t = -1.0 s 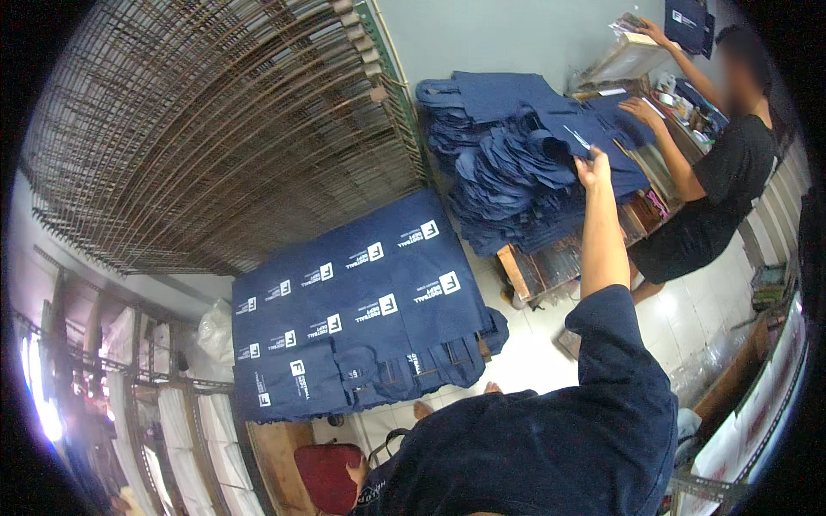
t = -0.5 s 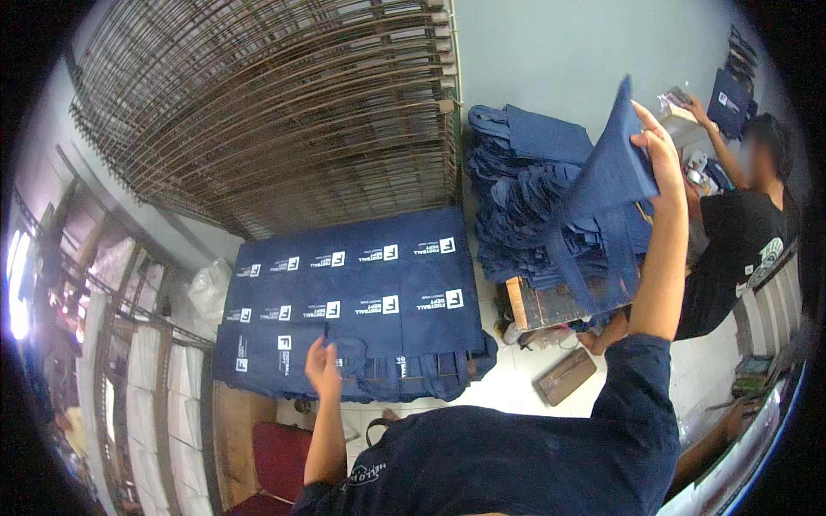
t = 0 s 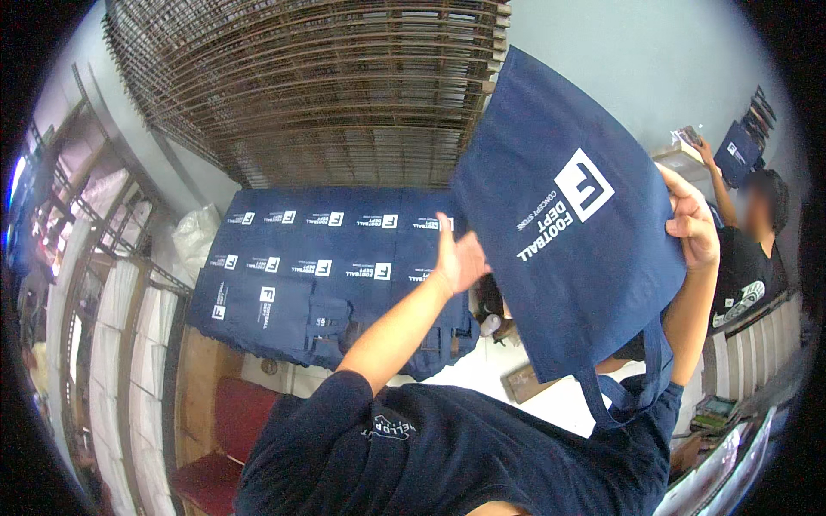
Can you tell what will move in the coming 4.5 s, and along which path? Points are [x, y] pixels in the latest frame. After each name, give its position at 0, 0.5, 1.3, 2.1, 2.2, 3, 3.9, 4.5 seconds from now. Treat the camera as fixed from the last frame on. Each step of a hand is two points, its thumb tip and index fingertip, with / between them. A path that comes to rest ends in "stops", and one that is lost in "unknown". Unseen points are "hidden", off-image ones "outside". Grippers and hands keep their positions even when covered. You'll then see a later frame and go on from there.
navy tote bag with white logo: [568, 217] [403, 223] [297, 234] [319, 302] [322, 306] [327, 315] stops
left hand: [441, 212]/[495, 218] [368, 198]/[382, 194] [247, 217]/[259, 214] [289, 332]/[286, 334] [294, 336]/[290, 337] [300, 348]/[285, 344] [288, 391]/[277, 388] [315, 380]/[301, 374]
right hand: [673, 231]/[642, 167] [527, 322]/[489, 319] [411, 313]/[392, 318] [441, 304]/[438, 296] [441, 306]/[438, 299] [432, 317]/[428, 307] [559, 288]/[565, 283] [607, 234]/[614, 231]

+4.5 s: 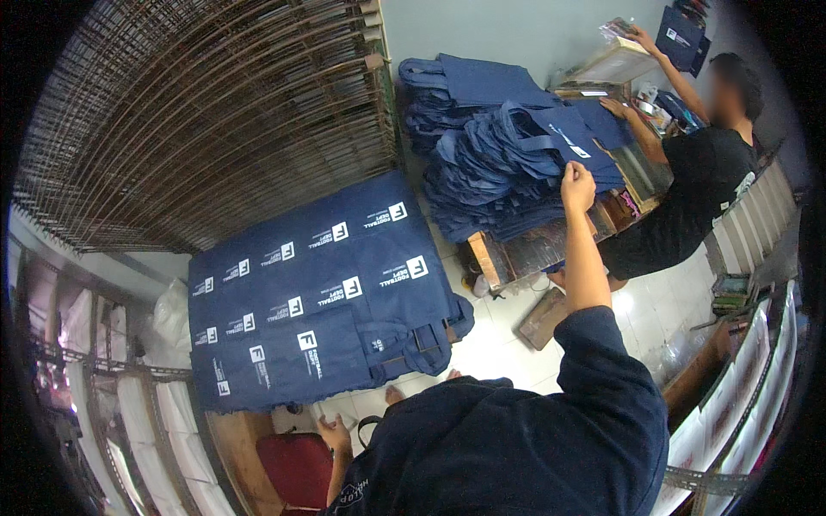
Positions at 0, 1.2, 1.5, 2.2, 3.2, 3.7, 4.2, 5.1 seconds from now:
navy tote bag with white logo: [563, 139] [562, 117] [563, 99] [385, 331] [370, 339] stops
left hand: [336, 415]/[321, 415] [336, 390]/[327, 385] [408, 296]/[439, 299] [379, 303]/[381, 287] [349, 378]/[337, 370] [348, 380]/[338, 372] [349, 381]/[340, 373] [307, 267]/[288, 250]
right hand: [569, 166]/[575, 159] [571, 54]/[563, 44] outside [642, 147]/[617, 166] [474, 287]/[468, 281] [479, 290]/[474, 280] [480, 289]/[471, 280] [522, 364]/[523, 353]

